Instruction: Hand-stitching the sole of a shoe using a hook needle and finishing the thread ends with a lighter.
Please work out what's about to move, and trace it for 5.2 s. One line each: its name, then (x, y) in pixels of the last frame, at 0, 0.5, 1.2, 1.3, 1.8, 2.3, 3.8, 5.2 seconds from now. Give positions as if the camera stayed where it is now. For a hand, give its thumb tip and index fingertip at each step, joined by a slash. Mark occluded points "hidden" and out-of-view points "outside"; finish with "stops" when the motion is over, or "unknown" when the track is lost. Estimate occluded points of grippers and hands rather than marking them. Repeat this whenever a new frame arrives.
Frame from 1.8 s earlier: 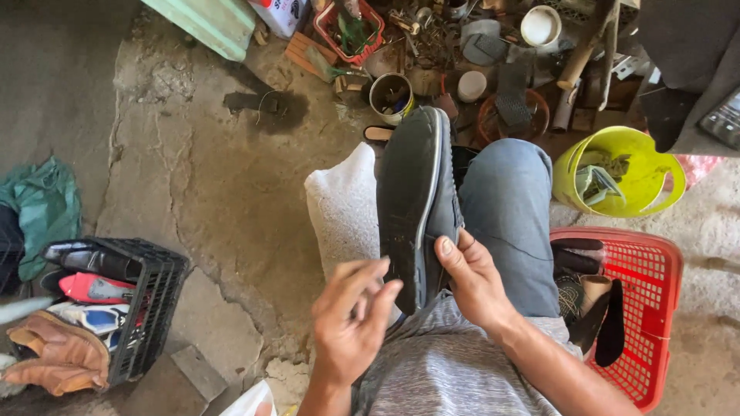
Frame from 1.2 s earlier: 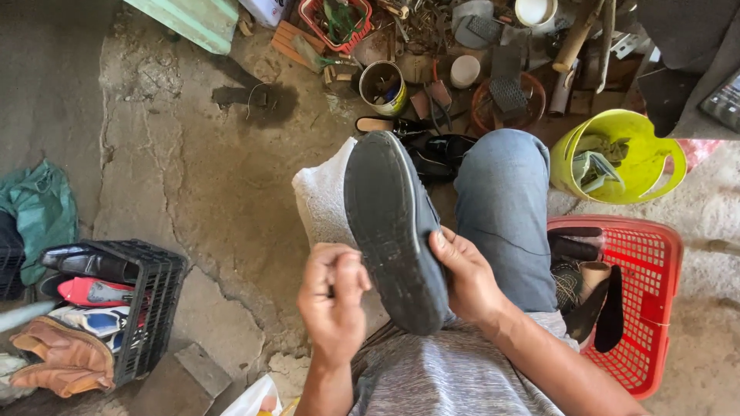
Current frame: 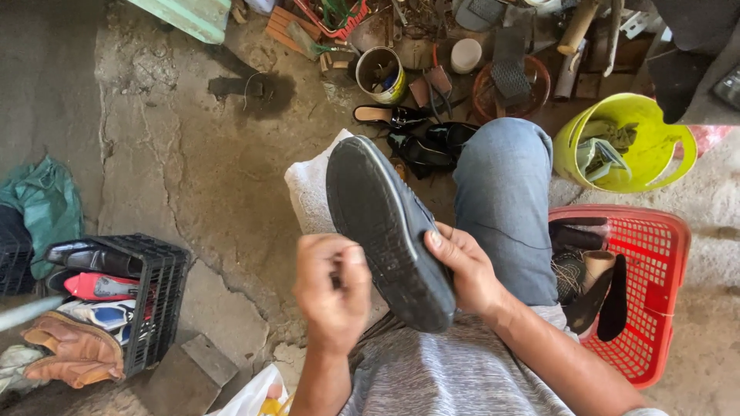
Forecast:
dark grey loafer shoe: (390, 231) (410, 257) (404, 267) (406, 268) (410, 273) (415, 248) (453, 190) (460, 170)
blue lighter: hidden hidden hidden hidden hidden hidden outside (387, 229)
left hand: (353, 252)/(353, 251) (326, 261)/(312, 222) (306, 234)/(310, 224) (297, 240)/(306, 229) (319, 229)/(321, 221) (269, 224)/(306, 230) outside (398, 224)/(405, 216)
right hand: (427, 235)/(412, 248) (446, 249)/(453, 270) (439, 263)/(428, 272) (442, 260)/(429, 270) (440, 268)/(432, 278) (450, 244)/(438, 248) (501, 191)/(467, 191) (500, 181)/(466, 181)

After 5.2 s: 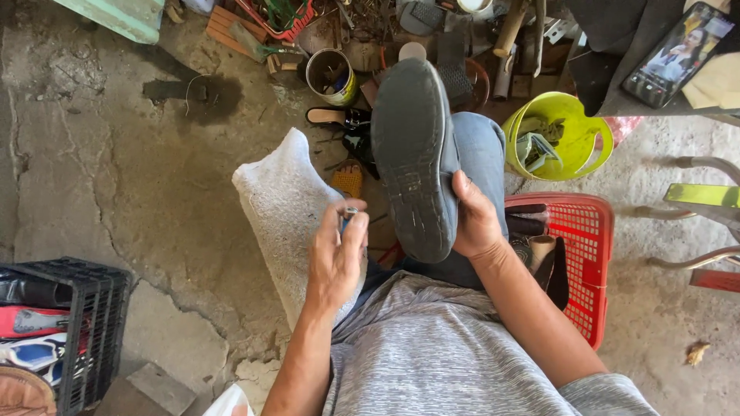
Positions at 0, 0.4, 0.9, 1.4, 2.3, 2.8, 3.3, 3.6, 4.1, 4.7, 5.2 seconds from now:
dark grey loafer shoe: (415, 159) (402, 164) (394, 166) (392, 166) (387, 173) (384, 178) (390, 192) (388, 197) (389, 198) (393, 201) (400, 196)
blue lighter: (348, 222) (360, 229) (374, 237) (382, 240) (379, 233) (369, 201) (343, 179) (330, 159) (325, 157) (316, 153) (319, 159)
left hand: (359, 216)/(366, 209) (373, 226)/(388, 242) (369, 223)/(392, 243) (377, 223)/(391, 246) (369, 219)/(382, 241) (362, 190)/(377, 215) (334, 167)/(353, 195) (320, 149)/(329, 186) (317, 145)/(322, 185) (310, 140)/(325, 175) (315, 148)/(320, 191)
right hand: (452, 168)/(421, 169) (434, 182)/(417, 177) (422, 189)/(408, 187) (418, 190)/(404, 192) (412, 195)/(397, 195) (408, 199)/(398, 201) (417, 218)/(411, 219) (416, 227)/(413, 227) (418, 228)/(415, 229) (427, 230)/(419, 221) (443, 224)/(435, 212)

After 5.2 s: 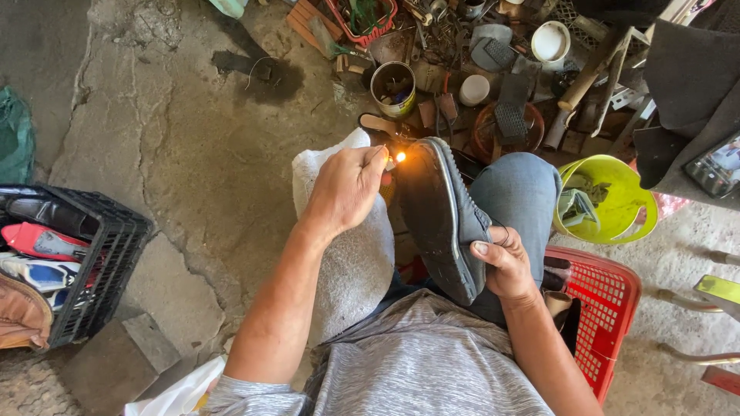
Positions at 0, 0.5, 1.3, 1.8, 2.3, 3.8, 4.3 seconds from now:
dark grey loafer shoe: (441, 218) (446, 216) (457, 204) (464, 198) (461, 197) (440, 207) (492, 279)
blue lighter: (387, 165) (391, 181) (404, 215) (414, 228) (402, 220) hidden hidden
wooden-handled hook needle: hidden hidden hidden hidden hidden (352, 209) (392, 237)
left hand: (387, 154)/(379, 195) (389, 171)/(384, 208) (403, 201)/(408, 234) (413, 220)/(418, 248) (431, 220)/(421, 222) (373, 197)/(370, 182) (403, 244)/(411, 224)
right hand: (476, 256)/(470, 242) (479, 253)/(473, 239) (486, 240)/(480, 236) (493, 227)/(487, 235) (494, 216)/(487, 228) (465, 209)/(439, 210) (526, 276)/(537, 278)

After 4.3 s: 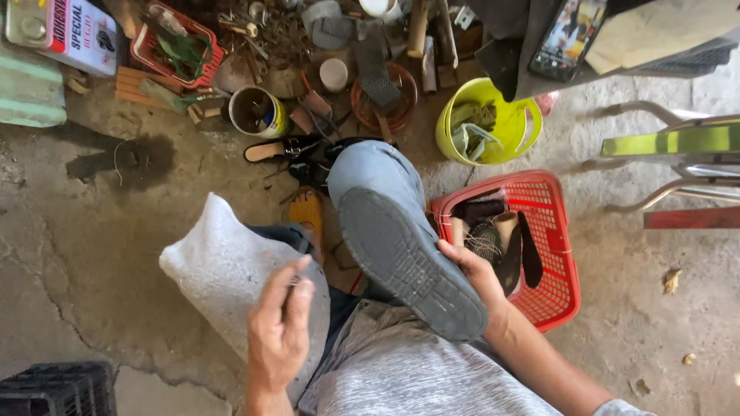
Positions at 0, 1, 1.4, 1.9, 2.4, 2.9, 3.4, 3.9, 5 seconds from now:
dark grey loafer shoe: (412, 263) (404, 274) (360, 251) (332, 258) (404, 267) (406, 266) (372, 276) (373, 280) (318, 276)
wooden-handled hook needle: (291, 289) (385, 271) (338, 293) (341, 292) (343, 290) (398, 272) (349, 297) (352, 294) hidden
black stitching thread: hidden hidden hidden (384, 325) (399, 301) (412, 280) (424, 261) (415, 266) (394, 303)
left hand: (303, 290)/(307, 262) (375, 297)/(383, 266) (330, 295)/(342, 281) (319, 301)/(327, 298) (344, 315)/(344, 275) (388, 306)/(395, 269) (327, 328)/(344, 294) (336, 323)/(351, 289) (285, 297)/(289, 280)
right hand: (438, 245)/(450, 240) (437, 252)/(427, 266) (390, 335)/(381, 295) (359, 331)/(350, 308) (447, 262)/(419, 263) (449, 260)/(423, 259) (387, 291)/(374, 292) (375, 306)/(387, 308) (361, 332)/(331, 312)

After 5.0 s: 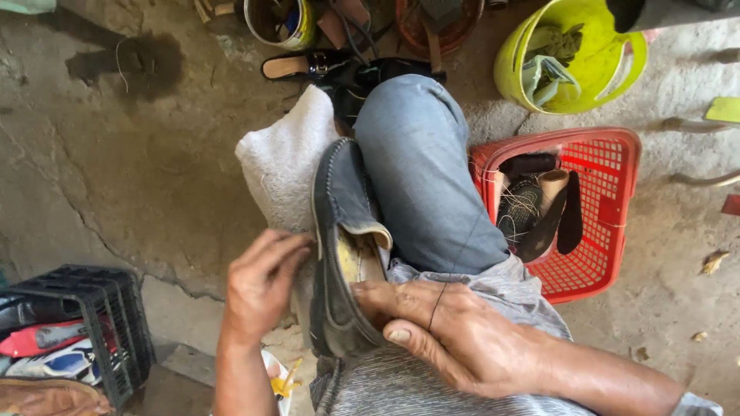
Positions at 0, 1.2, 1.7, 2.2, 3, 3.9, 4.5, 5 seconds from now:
dark grey loafer shoe: (347, 248) (394, 266) (394, 266) (394, 266) (394, 266) (392, 261) (405, 265) (387, 260)
black stitching thread: (439, 303) hidden (413, 194) (330, 178) (322, 210) (362, 147) (376, 146) (354, 145)
left hand: (305, 255)/(310, 237) (417, 272)/(424, 271) (262, 201)/(259, 186) unknown
right hand: (397, 337)/(360, 297) outside outside (665, 208)/(646, 231) (490, 253)/(478, 242) (413, 254)/(395, 243) (419, 259)/(400, 244) (391, 263)/(376, 247)

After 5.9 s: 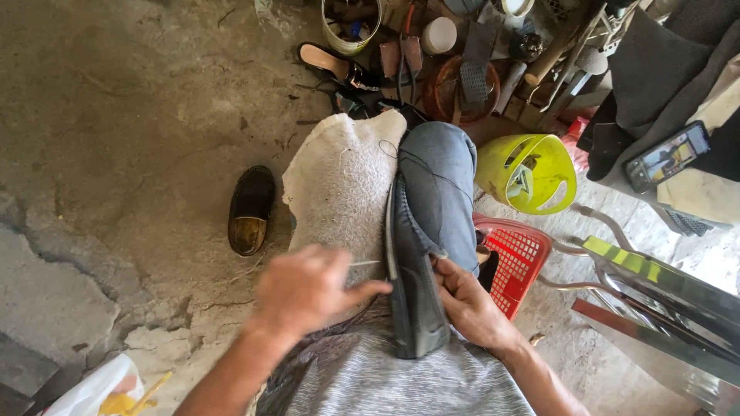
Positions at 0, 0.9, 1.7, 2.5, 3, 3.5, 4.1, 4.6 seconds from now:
dark grey loafer shoe: (414, 272) (425, 273) (425, 273) (425, 273) (431, 269) (464, 248) (471, 326) (487, 369)
wooden-handled hook needle: (356, 265) hidden hidden hidden (379, 347) (486, 412) (378, 298) (391, 304)
black stitching thread: (405, 157) (344, 257) (337, 246) (323, 254) (347, 290) (443, 413) hidden hidden
left hand: (375, 284)/(339, 275) (284, 298)/(287, 287) (135, 284)/(86, 288) (387, 285)/(387, 278) (404, 335)/(404, 328) (474, 394)/(479, 371) (382, 277)/(375, 289) (406, 278)/(402, 264)
right hand: (423, 285)/(405, 269) (523, 282)/(523, 278) (601, 293)/(602, 286) (482, 291)/(490, 308) (437, 328)/(430, 303) (499, 282)/(480, 255) (539, 374)/(508, 340) outside

